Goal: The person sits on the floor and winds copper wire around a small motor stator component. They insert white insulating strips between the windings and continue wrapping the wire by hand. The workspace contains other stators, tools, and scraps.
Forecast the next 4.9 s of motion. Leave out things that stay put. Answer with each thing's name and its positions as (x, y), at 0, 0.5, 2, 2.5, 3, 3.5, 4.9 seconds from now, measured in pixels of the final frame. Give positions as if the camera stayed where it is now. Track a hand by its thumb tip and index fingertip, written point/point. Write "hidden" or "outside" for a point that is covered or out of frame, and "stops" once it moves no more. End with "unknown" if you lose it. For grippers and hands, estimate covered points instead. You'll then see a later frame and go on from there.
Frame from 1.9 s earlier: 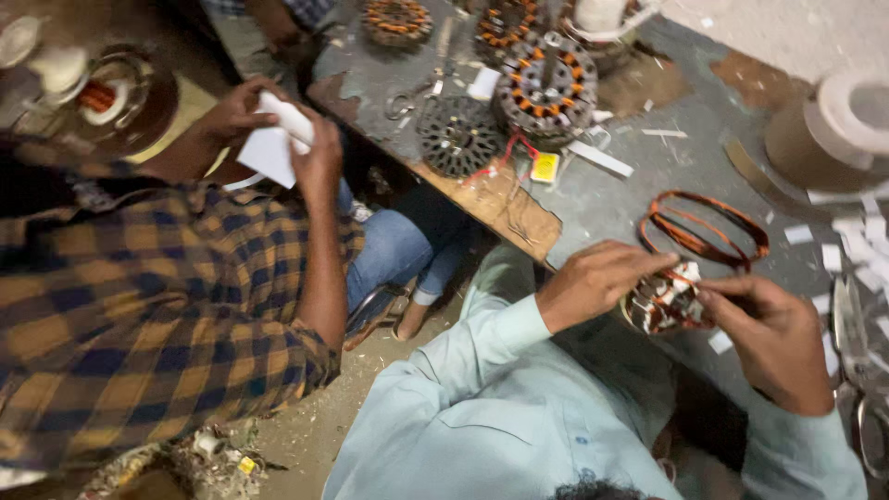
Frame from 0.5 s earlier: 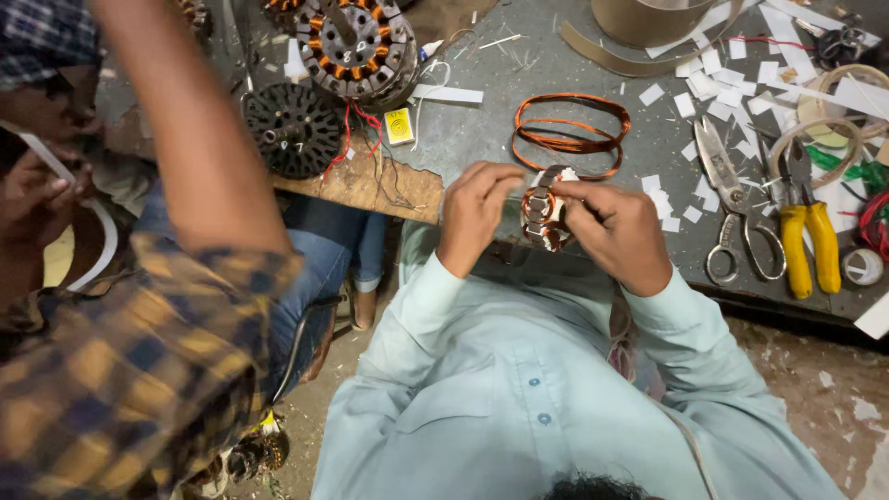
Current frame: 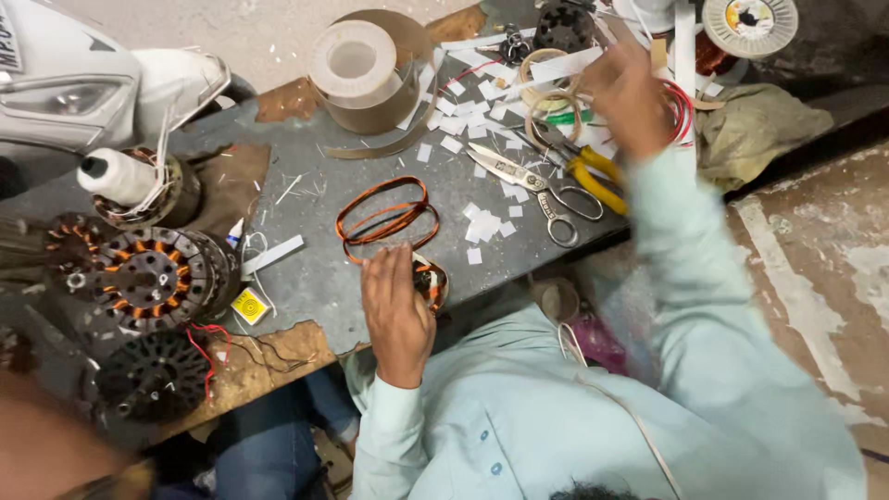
small stator with copper windings and white insulation: (422, 283) (409, 265) (393, 269) (401, 269) (392, 276) (394, 282) (415, 242)
left hand: (406, 286)/(402, 241) (415, 264)/(399, 231) (374, 277)/(338, 240) (393, 278)/(375, 254) (388, 278)/(383, 267) (387, 278)/(382, 267) (410, 261)/(395, 235)

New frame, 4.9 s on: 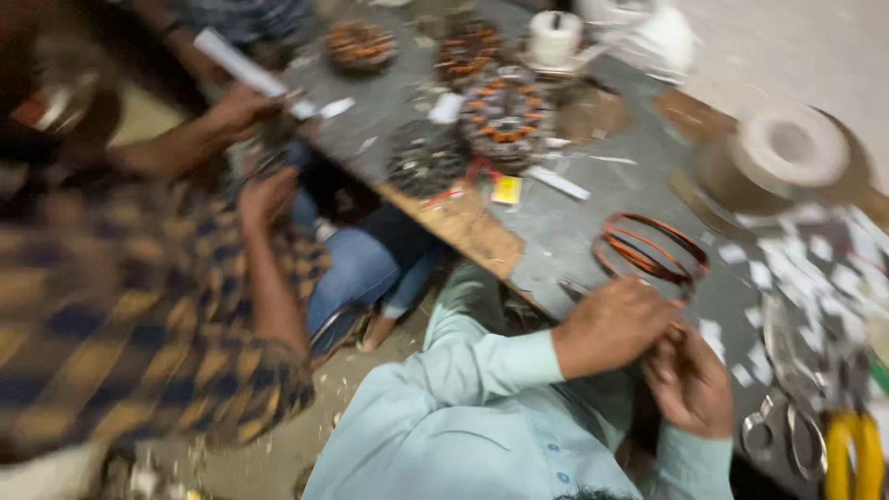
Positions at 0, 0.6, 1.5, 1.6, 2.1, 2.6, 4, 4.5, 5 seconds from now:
small stator with copper windings and white insulation: (664, 322) (594, 291) (627, 318) (626, 318) (624, 314) (626, 317) (639, 322) stops
left hand: (657, 329)/(673, 305) (643, 345)/(645, 336) (582, 346)/(590, 340) (581, 342)/(589, 336) (578, 339)/(594, 329) (577, 339)/(589, 329) (608, 421)/(619, 415) (592, 406)/(601, 395) (509, 291)/(509, 268)
right hand: (697, 327)/(671, 322) (618, 349)/(629, 313) (621, 355)/(625, 340) (622, 355)/(624, 342) (615, 362)/(620, 345) (617, 359)/(621, 345) (704, 399)/(717, 391) (641, 390)/(651, 380) (681, 377)/(689, 359)

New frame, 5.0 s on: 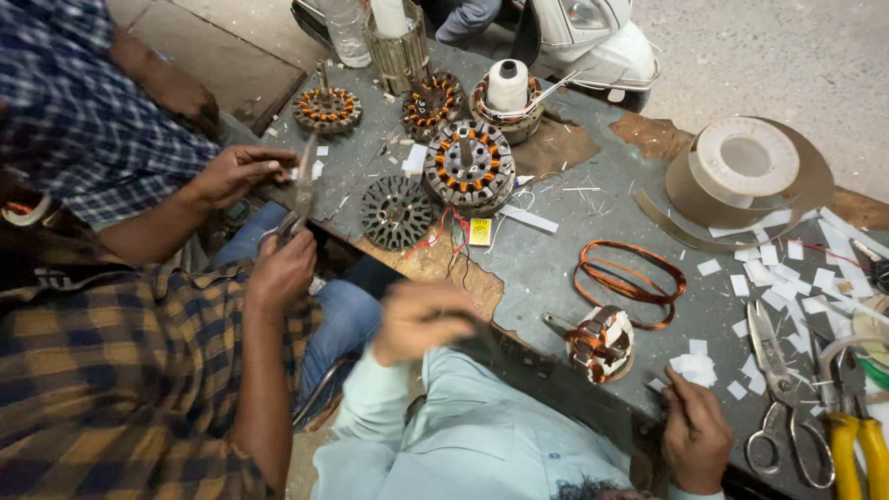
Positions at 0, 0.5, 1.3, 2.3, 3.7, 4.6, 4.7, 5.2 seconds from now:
small stator with copper windings and white insulation: (600, 343) (600, 343) (600, 343) (600, 343) (600, 343) (586, 336) stops
small white insulating paper piece: (657, 385) (657, 385) hidden (639, 414) (621, 418) (582, 354) (580, 353) hidden
left hand: (468, 337)/(466, 314) (373, 305)/(251, 249) (526, 337)/(525, 315) (607, 433)/(619, 415) (594, 411)/(601, 402) (574, 358)/(575, 350) stops
right hand: (668, 390)/(672, 371) (675, 389)/(676, 368) (670, 398)/(666, 388) (634, 409)/(640, 400) (608, 425)/(617, 408) (626, 402)/(605, 384) (629, 401)/(605, 383) (606, 380)/(606, 365)

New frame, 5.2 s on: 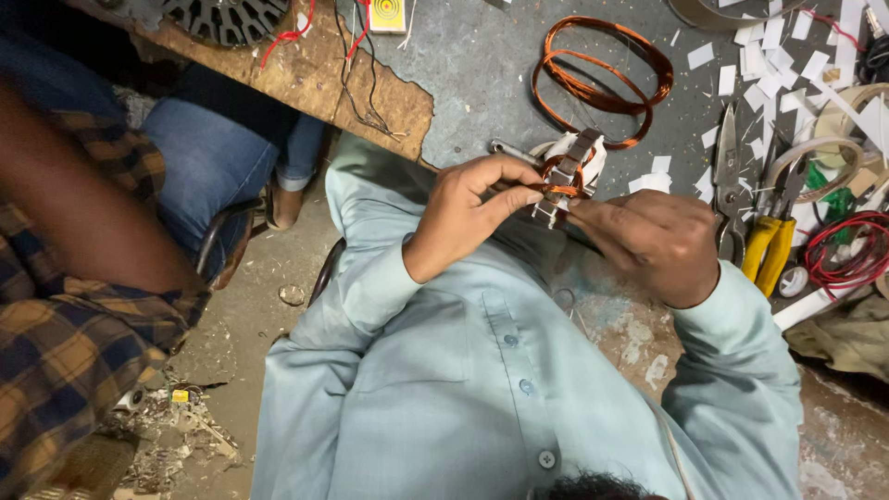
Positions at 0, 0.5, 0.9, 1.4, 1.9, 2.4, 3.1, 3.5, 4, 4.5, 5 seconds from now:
small stator with copper windings and white insulation: (569, 174) (555, 179) (550, 180) (555, 154) (577, 150) (589, 156) (587, 172) (586, 174) (589, 175) (593, 175) (628, 178)
left hand: (534, 194)/(534, 179) (543, 205)/(543, 184) (542, 208)/(545, 191) (543, 203)/(545, 181) (561, 176)/(582, 140) (566, 168)/(576, 146) (565, 171)/(572, 154) (562, 163)/(570, 149) (545, 177)/(576, 147) (536, 171)/(572, 145) (526, 220)/(543, 181)
right hand: (577, 223)/(583, 206) (576, 221)/(581, 205) (575, 219)/(607, 184) (585, 213)/(603, 202) (593, 190)/(602, 179) (596, 183)/(608, 174) (595, 183)/(614, 177) (597, 180)/(611, 169) (593, 182)/(609, 174) (615, 183)/(624, 177) (647, 238)/(664, 215)

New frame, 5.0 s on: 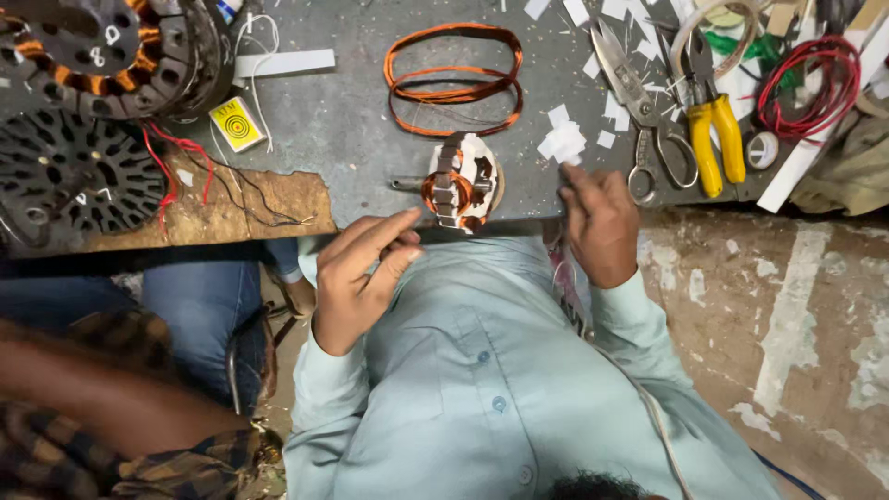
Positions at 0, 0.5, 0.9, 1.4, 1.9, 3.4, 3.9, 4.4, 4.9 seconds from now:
small stator with copper windings and white insulation: (460, 182) (460, 182) (460, 182) (461, 191) (445, 184) (438, 185) (442, 183) (463, 204) (482, 223)
small white insulating paper piece: (571, 160) (533, 219) (489, 241) (489, 189) (449, 172) hidden hidden hidden hidden
left hand: (417, 250)/(410, 211) (486, 297)/(491, 265) (482, 248)/(483, 221) (447, 222)/(438, 196) (448, 203)/(430, 159) (444, 208)/(435, 164) (435, 205)/(424, 165) (442, 179)/(441, 160) (801, 44)/(820, 3)
right hand: (568, 192)/(571, 164) (530, 239)/(536, 222) (502, 246)/(501, 228) (496, 199)/(497, 187) (472, 168)/(473, 159) (471, 180)/(464, 165) (465, 215)/(476, 166) (495, 184)/(492, 166) (505, 244)/(514, 204)

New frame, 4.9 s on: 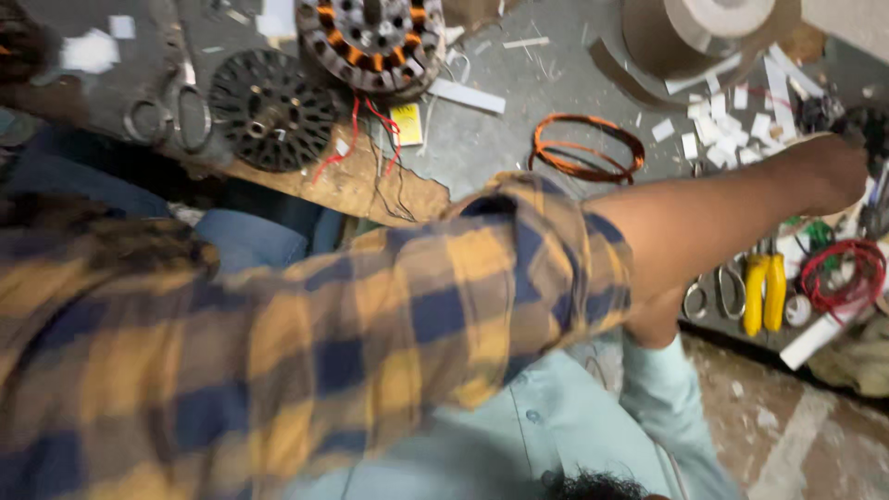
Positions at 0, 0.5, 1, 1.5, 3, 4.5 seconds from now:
small stator with copper windings and white insulation: (582, 255) (587, 270) (569, 246) (564, 231) (566, 239) (573, 241)
left hand: (865, 224)/(884, 201) (557, 295)/(541, 248) (555, 287)/(527, 221) (530, 226)/(542, 208) (551, 227)/(553, 212) (547, 241)/(547, 209)
right hand: (596, 290)/(615, 260) (563, 286)/(590, 230) (564, 285)/(591, 253) (582, 242)/(596, 219) (574, 249)/(586, 229) (585, 255)/(591, 244)

